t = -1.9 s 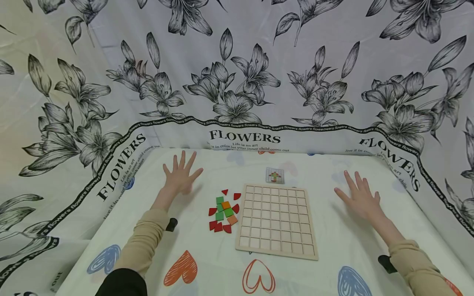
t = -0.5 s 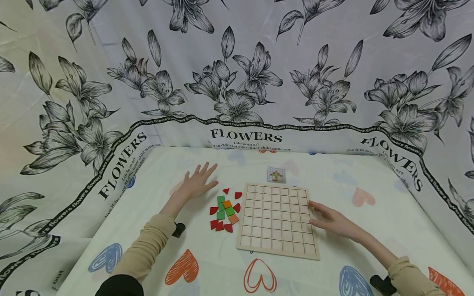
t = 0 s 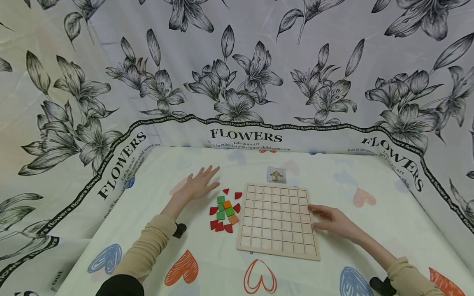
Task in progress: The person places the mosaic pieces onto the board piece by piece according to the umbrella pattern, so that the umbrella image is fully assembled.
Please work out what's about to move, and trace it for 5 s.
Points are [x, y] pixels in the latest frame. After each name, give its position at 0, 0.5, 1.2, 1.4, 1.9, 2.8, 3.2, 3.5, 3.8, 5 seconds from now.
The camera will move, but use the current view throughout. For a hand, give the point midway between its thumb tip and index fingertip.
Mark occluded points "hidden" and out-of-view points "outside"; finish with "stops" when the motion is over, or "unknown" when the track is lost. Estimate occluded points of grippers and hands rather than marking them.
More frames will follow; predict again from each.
red triangle mosaic piece: [226, 191] [226, 191] [226, 191] [226, 192] [225, 190] [240, 188] [252, 190] [263, 191] [268, 193] [277, 199]
left hand: [213, 176] [219, 187] [222, 192] [221, 193] [220, 190] [235, 189] [248, 192] [258, 192] [264, 194] [273, 201]

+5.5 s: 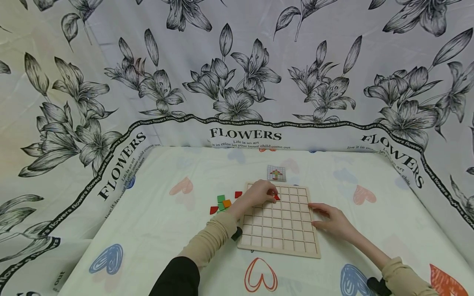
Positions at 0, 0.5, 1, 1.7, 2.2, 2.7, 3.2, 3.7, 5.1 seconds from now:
red quarter-circle mosaic piece: [238, 194] [238, 194] [238, 194] [238, 194] [238, 194] [238, 194] [238, 194] [236, 192] [250, 190]
left hand: [274, 200] [274, 198] [274, 199] [255, 185] [236, 189] [234, 193] [233, 195] [230, 194] [246, 194]

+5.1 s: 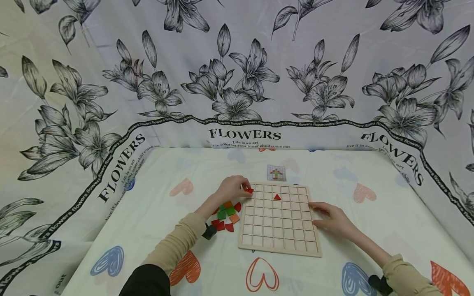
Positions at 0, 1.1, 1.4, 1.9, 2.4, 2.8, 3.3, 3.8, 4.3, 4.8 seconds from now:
red quarter-circle mosaic piece: [250, 190] [269, 200] [269, 201] stops
left hand: [246, 194] [266, 204] [266, 205] [265, 206] [266, 206] [265, 206] [265, 206] [264, 203] [252, 196] [230, 194]

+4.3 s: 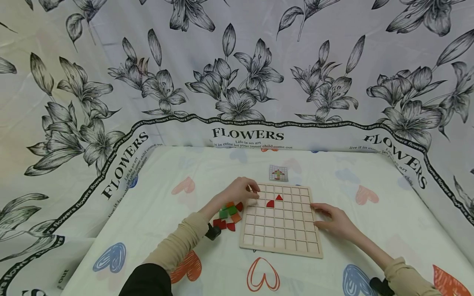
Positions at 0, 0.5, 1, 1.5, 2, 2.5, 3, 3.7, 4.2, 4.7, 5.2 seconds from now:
red quarter-circle mosaic piece: [216, 209] [216, 209] [216, 209] [215, 210] [214, 204] [212, 202] [212, 203] [212, 201] [217, 196] [228, 194] [245, 195]
left hand: [254, 196] [233, 193] [214, 199] [211, 209] [208, 205] [205, 205] [208, 204] [208, 203] [213, 199] [225, 197] [241, 198]

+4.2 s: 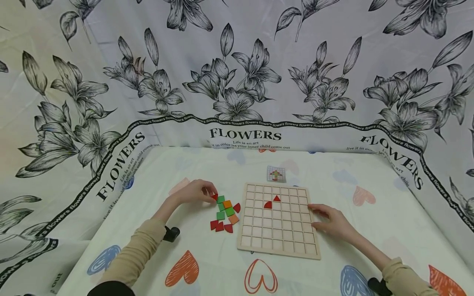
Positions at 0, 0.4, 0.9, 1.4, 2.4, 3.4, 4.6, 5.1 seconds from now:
red quarter-circle mosaic piece: [215, 197] [226, 195] [242, 196] [253, 201] [258, 210] stops
left hand: [211, 200] [223, 198] [239, 199] [249, 204] [255, 213] [256, 215] [256, 214] [243, 199]

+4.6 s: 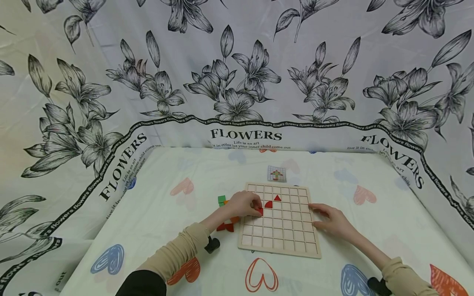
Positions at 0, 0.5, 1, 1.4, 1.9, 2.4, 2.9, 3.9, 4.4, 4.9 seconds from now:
green square mosaic piece: [221, 198] [221, 198] [221, 198] [221, 198] [222, 198] [221, 196] [220, 194] [244, 189] [261, 192] [274, 197]
left hand: [256, 213] [243, 198] [218, 193] [215, 199] [215, 200] [214, 199] [214, 196] [238, 191] [256, 194] [268, 199]

